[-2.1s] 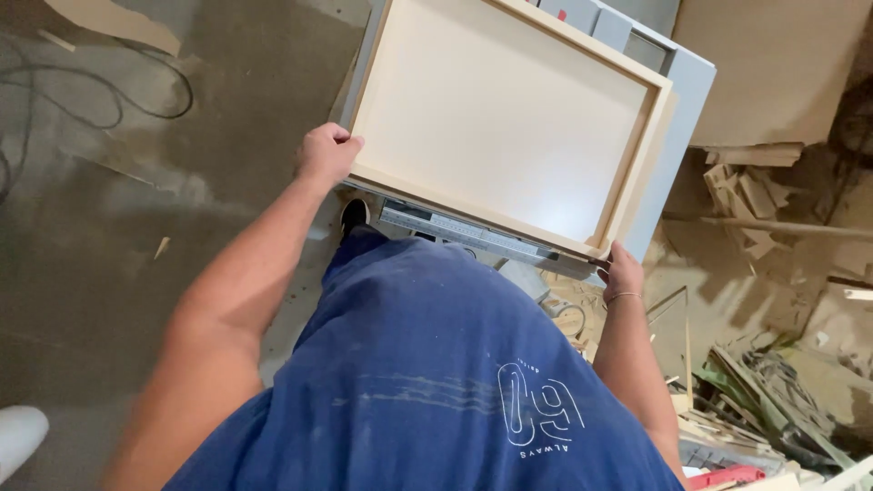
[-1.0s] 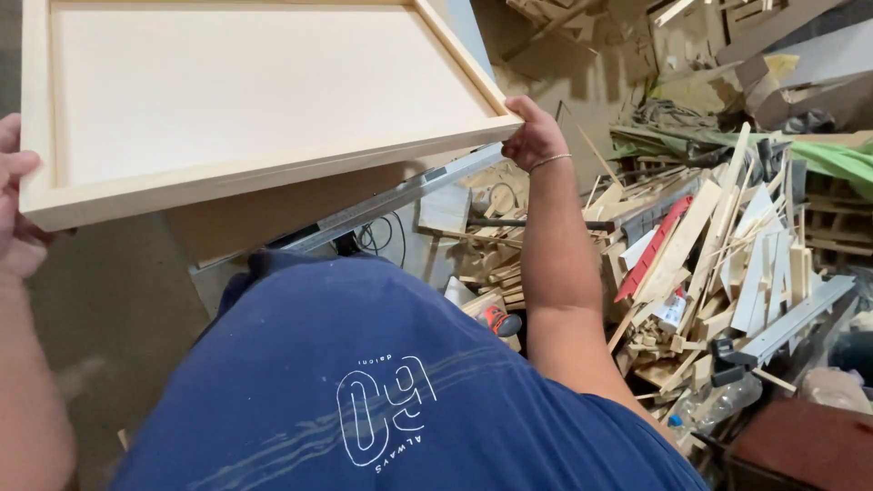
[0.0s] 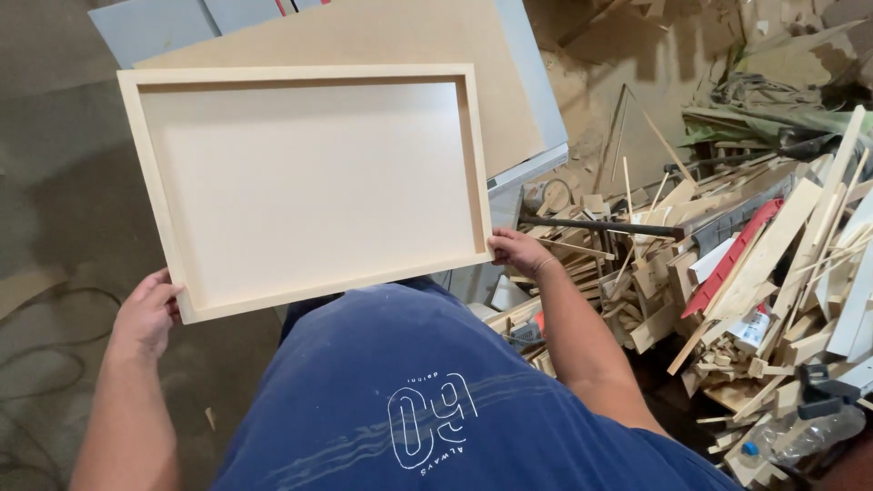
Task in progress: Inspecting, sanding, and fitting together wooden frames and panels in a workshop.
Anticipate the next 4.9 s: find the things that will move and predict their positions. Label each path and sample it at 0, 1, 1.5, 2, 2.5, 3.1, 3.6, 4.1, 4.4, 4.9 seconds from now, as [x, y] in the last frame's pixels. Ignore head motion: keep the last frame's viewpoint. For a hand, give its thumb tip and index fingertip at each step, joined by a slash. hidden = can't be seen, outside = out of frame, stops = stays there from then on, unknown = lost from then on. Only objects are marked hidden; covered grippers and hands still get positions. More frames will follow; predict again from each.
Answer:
wooden tray with white panel: [316, 187] [318, 184] [328, 161] [271, 163] [222, 185] [302, 180] [251, 208] [291, 203] [299, 188] [348, 170]
thin open wooden frame: [315, 184] [317, 182] [328, 161] [271, 163] [222, 189] [304, 187] [253, 217] [294, 216] [314, 206] [344, 191]
left hand: [176, 288]/[180, 271] [148, 198]/[175, 229] [129, 218]/[166, 228] [115, 273]/[49, 240] outside/[5, 313] [6, 323]/outside outside outside outside outside
right hand: [488, 241]/[484, 242] [479, 162]/[487, 178] [470, 154]/[504, 167] [477, 167]/[485, 164] [480, 172]/[481, 165] [505, 172]/[507, 174] [531, 170]/[531, 147] [569, 117]/[585, 96] [585, 93]/[610, 85] [574, 73]/[602, 63]

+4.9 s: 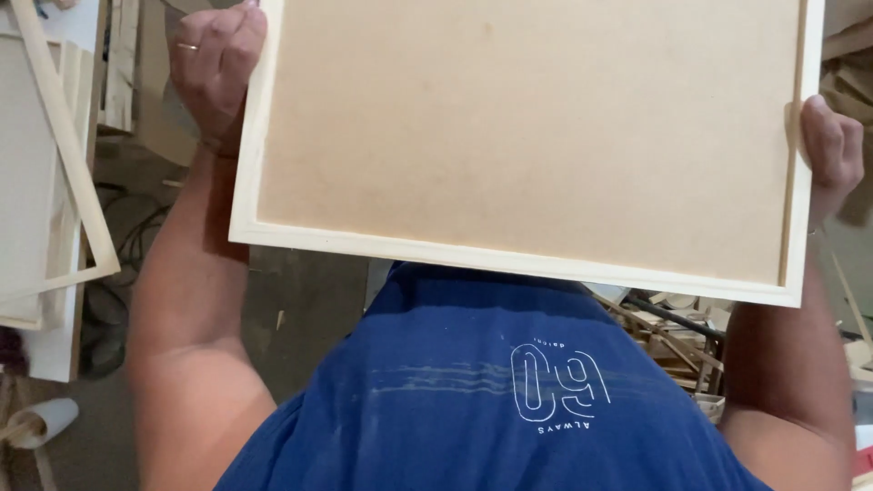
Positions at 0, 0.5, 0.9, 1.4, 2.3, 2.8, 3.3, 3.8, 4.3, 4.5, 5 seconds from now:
wooden tray with white panel: [532, 95] [537, 117] [558, 133] [559, 134] [613, 119] [617, 115] [671, 110] [695, 106] [699, 113] [685, 126] [674, 121]
thin open wooden frame: [512, 124] [534, 129] [556, 141] [556, 141] [611, 127] [614, 123] [667, 118] [692, 114] [698, 121] [683, 134] [672, 130]
left hand: [268, 34]/[262, 15] [329, 103]/[339, 86] [384, 160]/[374, 145] [417, 146]/[394, 141] [695, 124]/[710, 84] [695, 109]/[712, 70] [694, 117]/[702, 76] [706, 109]/[712, 75] [700, 99]/[721, 82] [707, 96]/[722, 86] [603, 87]/[616, 58]
right hand: [776, 117]/[817, 103] [780, 154]/[773, 110] [750, 158]/[755, 138] [761, 154]/[759, 144] [764, 154]/[764, 148] [764, 149]/[763, 141] outside outside outside outside outside

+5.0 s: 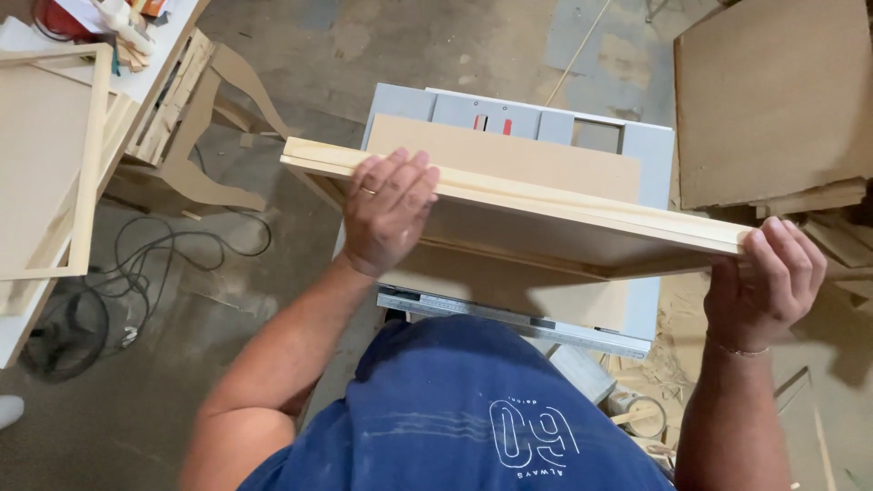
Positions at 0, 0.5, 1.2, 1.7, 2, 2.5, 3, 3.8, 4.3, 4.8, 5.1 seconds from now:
wooden tray with white panel: [494, 225] [496, 220] [491, 210] [493, 214] [493, 215] [489, 216] [469, 223] [450, 221] [447, 213] [439, 214] [430, 212]
thin open wooden frame: [492, 232] [496, 227] [490, 217] [493, 220] [492, 220] [489, 221] [467, 229] [448, 228] [445, 220] [436, 221] [427, 218]
left hand: [433, 188]/[436, 168] [420, 190]/[423, 164] [444, 190]/[440, 163] [485, 197]/[495, 182] [483, 197]/[493, 182] [482, 194]/[494, 176] [450, 211]/[455, 181] [342, 164]/[351, 158] [339, 162]/[347, 153] [334, 161]/[342, 158] [335, 165]/[342, 161]
right hand: [720, 253]/[749, 238] [560, 239]/[579, 210] [505, 219]/[504, 190] [501, 224]/[506, 190] [499, 225]/[505, 192] [497, 223]/[506, 186] [497, 229]/[502, 191] [640, 236]/[663, 206] [647, 231]/[661, 200] [637, 215]/[656, 199] [642, 223]/[656, 200]

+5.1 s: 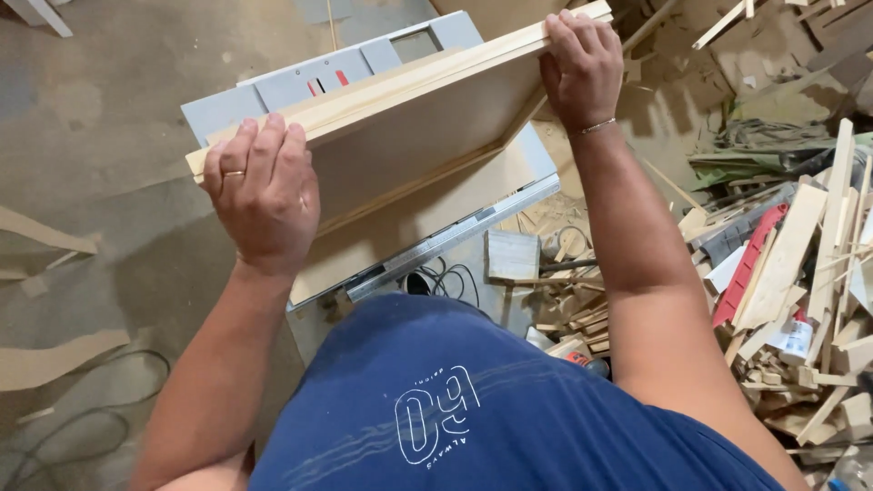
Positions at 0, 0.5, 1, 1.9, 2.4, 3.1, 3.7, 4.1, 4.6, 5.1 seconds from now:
wooden tray with white panel: [396, 139] [403, 134] [396, 144] [368, 146] [375, 182] stops
thin open wooden frame: [398, 145] [411, 134] [407, 142] [376, 131] [381, 170] [399, 87] [459, 47] [446, 89] [442, 100] [451, 105]
left hand: [294, 139]/[300, 130] [323, 145]/[308, 127] [252, 207]/[197, 185] [260, 210]/[258, 226] [277, 235]/[267, 246] [296, 159]/[315, 168] [417, 168]/[428, 165] [420, 191]/[430, 190] [419, 201]/[429, 201] [428, 203]/[438, 204]
right hand: [548, 45]/[550, 19] [540, 56]/[561, 19] [560, 95]/[567, 115] [527, 75]/[511, 107] [490, 132]/[497, 142] [521, 79]/[542, 64] [434, 184]/[430, 174] [410, 235]/[400, 223] [406, 235]/[400, 234] [408, 238]/[402, 235]

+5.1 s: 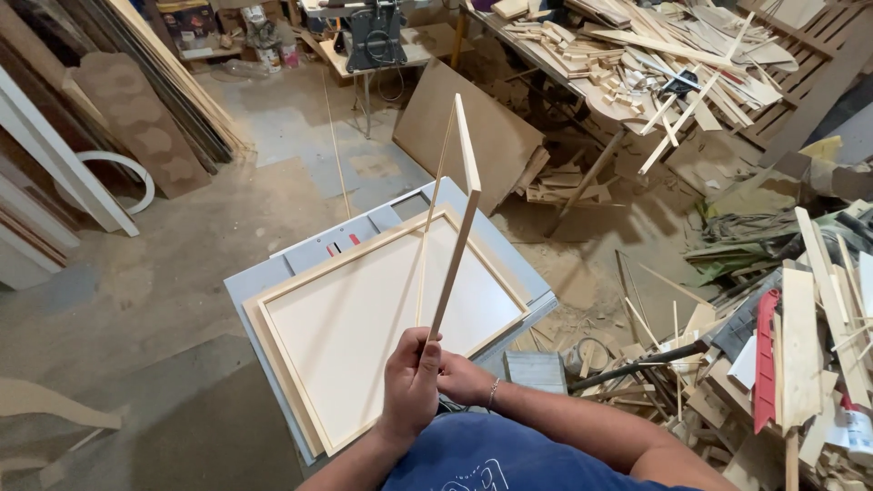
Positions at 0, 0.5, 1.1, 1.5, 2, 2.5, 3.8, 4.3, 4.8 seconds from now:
wooden tray with white panel: [386, 325] [386, 325] [386, 325] [386, 325] [386, 325] [394, 321] [360, 247] [447, 243] [470, 248]
thin open wooden frame: [443, 259] [453, 259] [449, 258] [390, 236] [398, 311] [414, 301] [591, 197] [620, 229] [661, 253]
left hand: [432, 343]/[442, 343] [443, 345]/[451, 346] [440, 345]/[449, 342] [319, 333]/[346, 331] [305, 370]/[322, 382] [299, 373]/[290, 388] [361, 337]/[342, 339] [480, 369]/[461, 370] [533, 383]/[514, 383]
right hand: [422, 376]/[416, 374] [427, 378]/[423, 379] [431, 377]/[425, 377] [498, 284]/[489, 291] [504, 281]/[519, 272] [523, 271]/[531, 275] [651, 312]/[639, 316] [690, 354]/[676, 357] [743, 399]/[721, 405]

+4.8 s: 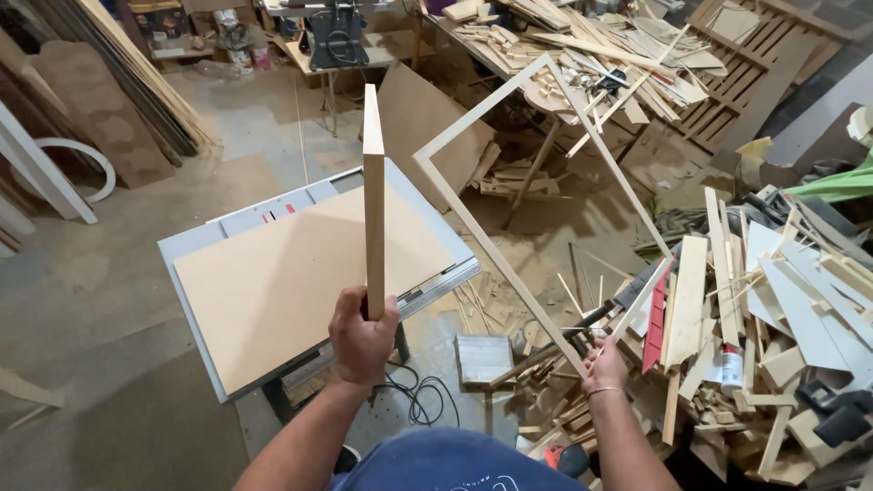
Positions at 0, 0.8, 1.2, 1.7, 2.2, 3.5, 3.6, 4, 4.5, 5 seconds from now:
wooden tray with white panel: [374, 205] [373, 211] [373, 211] [373, 213] [339, 223] [287, 276] [289, 276] [294, 274] [300, 280] [293, 274]
thin open wooden frame: [546, 211] [550, 228] [547, 234] [541, 235] [527, 233] [306, 281] [300, 282] [295, 273] [298, 271] [291, 263]
left hand: [391, 296]/[375, 296] [392, 301]/[377, 300] [393, 302]/[377, 301] [388, 305]/[374, 305] [331, 300]/[320, 308] [166, 316]/[183, 326] [171, 321]/[180, 332] [182, 339]/[184, 350] [204, 368]/[196, 375] [229, 391]/[204, 369]
right hand: [611, 336]/[595, 343] [623, 352]/[603, 359] [616, 354]/[599, 362] [613, 355]/[594, 361] [597, 348]/[580, 355] [422, 251]/[424, 262] [414, 246]/[416, 258] [407, 245]/[411, 256] [409, 261]/[418, 257] [412, 280]/[414, 257]

